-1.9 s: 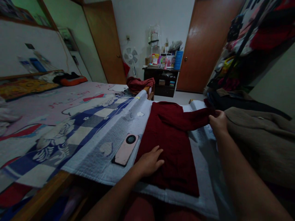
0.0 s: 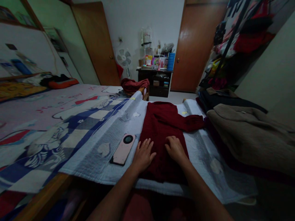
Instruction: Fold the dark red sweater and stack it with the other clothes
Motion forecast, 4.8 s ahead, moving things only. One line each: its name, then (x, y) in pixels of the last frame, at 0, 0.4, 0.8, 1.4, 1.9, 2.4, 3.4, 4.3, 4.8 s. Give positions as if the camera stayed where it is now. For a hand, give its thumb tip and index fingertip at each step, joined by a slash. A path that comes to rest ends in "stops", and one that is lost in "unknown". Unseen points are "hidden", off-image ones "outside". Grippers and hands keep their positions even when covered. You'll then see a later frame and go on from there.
left hand: (154, 153)/(154, 143) (154, 153)/(154, 143) (154, 153)/(154, 143) (154, 153)/(153, 143) (155, 153)/(154, 143) (151, 149)/(152, 142) (151, 145)/(151, 137) (160, 129)/(157, 123) (155, 122)/(155, 120)
right hand: (168, 145)/(166, 140) (180, 144)/(181, 141) (172, 150)/(169, 141) (176, 154)/(173, 148) (170, 155)/(171, 143) (161, 152)/(158, 145) (158, 158)/(158, 153) (175, 135)/(173, 134) (193, 118)/(193, 115)

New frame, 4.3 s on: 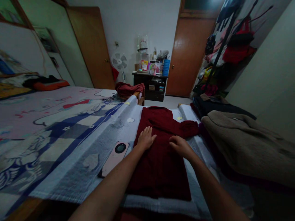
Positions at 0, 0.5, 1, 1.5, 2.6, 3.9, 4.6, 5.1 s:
dark red sweater: (160, 144) (159, 145) (160, 144) (160, 144) (157, 139) (162, 138) stops
left hand: (155, 136)/(152, 129) (150, 128)/(150, 126) (148, 128)/(148, 122) (148, 129)/(147, 121) (148, 120)/(148, 117) (150, 115)/(150, 111) stops
right hand: (171, 143)/(168, 141) (188, 124)/(188, 121) (189, 122)/(189, 121) (192, 111)/(192, 112) (158, 125)/(159, 121) (177, 123)/(176, 120) (176, 124)/(175, 123) (177, 123)/(177, 121)

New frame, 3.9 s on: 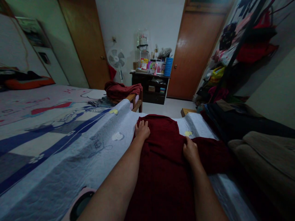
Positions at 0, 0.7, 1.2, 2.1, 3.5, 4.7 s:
dark red sweater: (164, 166) (164, 166) (164, 166) (164, 166) (166, 169) (161, 185)
left hand: (148, 128)/(147, 122) (145, 126)/(149, 122) (147, 126)/(149, 123) (150, 129)/(151, 123) (150, 129)/(152, 124) (146, 139)/(150, 139)
right hand: (187, 144)/(185, 137) (185, 145)/(182, 142) (186, 144)/(186, 140) (192, 138)/(189, 135) (182, 139)/(176, 134) (162, 172)/(152, 165)

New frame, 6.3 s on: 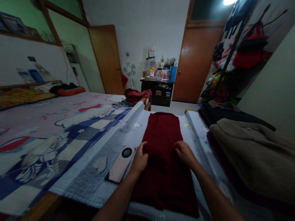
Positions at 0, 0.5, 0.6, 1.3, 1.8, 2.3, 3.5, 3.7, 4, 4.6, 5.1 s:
dark red sweater: (165, 157) (164, 157) (165, 157) (165, 155) (165, 154) (165, 154) (166, 152) (166, 151) (165, 148) (163, 145) (164, 145)
right hand: (177, 148)/(174, 147) (175, 144)/(172, 140) (173, 142)/(171, 139) (170, 136)/(168, 135) (172, 138)/(168, 136) (174, 139)/(169, 134) (200, 126)/(204, 124) (196, 130)/(208, 125) (178, 128)/(178, 124) (163, 130)/(165, 126) (163, 130)/(166, 126)

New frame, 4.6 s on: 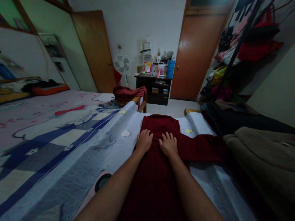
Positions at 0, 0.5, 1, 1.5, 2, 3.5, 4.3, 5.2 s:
dark red sweater: (159, 162) (161, 160) (163, 159) stops
left hand: (152, 135)/(150, 131) (156, 127)/(152, 122) (159, 127)/(154, 122) (164, 132)/(159, 126) (156, 125)/(153, 121) (155, 127)/(150, 122) (170, 135)/(164, 128) (154, 126)/(151, 121)
right hand: (160, 140)/(162, 135) (160, 140)/(163, 135) (171, 138)/(175, 133) (173, 139)/(176, 134) (168, 140)/(168, 135) (169, 140)/(172, 134) (177, 140)/(181, 135) (175, 138)/(175, 131)

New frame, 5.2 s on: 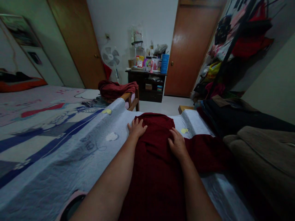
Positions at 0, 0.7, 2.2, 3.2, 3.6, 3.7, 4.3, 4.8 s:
dark red sweater: (158, 163) (156, 165) (156, 182) (158, 193) (153, 197) (152, 197) (151, 203) (153, 202)
left hand: (146, 125)/(142, 120) (162, 135)/(158, 126) (148, 156)/(144, 144) outside/(137, 204) outside/(137, 208) outside/(136, 209) outside outside
right hand: (170, 139)/(170, 131) (167, 141)/(172, 134) (163, 162)/(164, 149) (167, 205)/(167, 182) outside outside outside outside

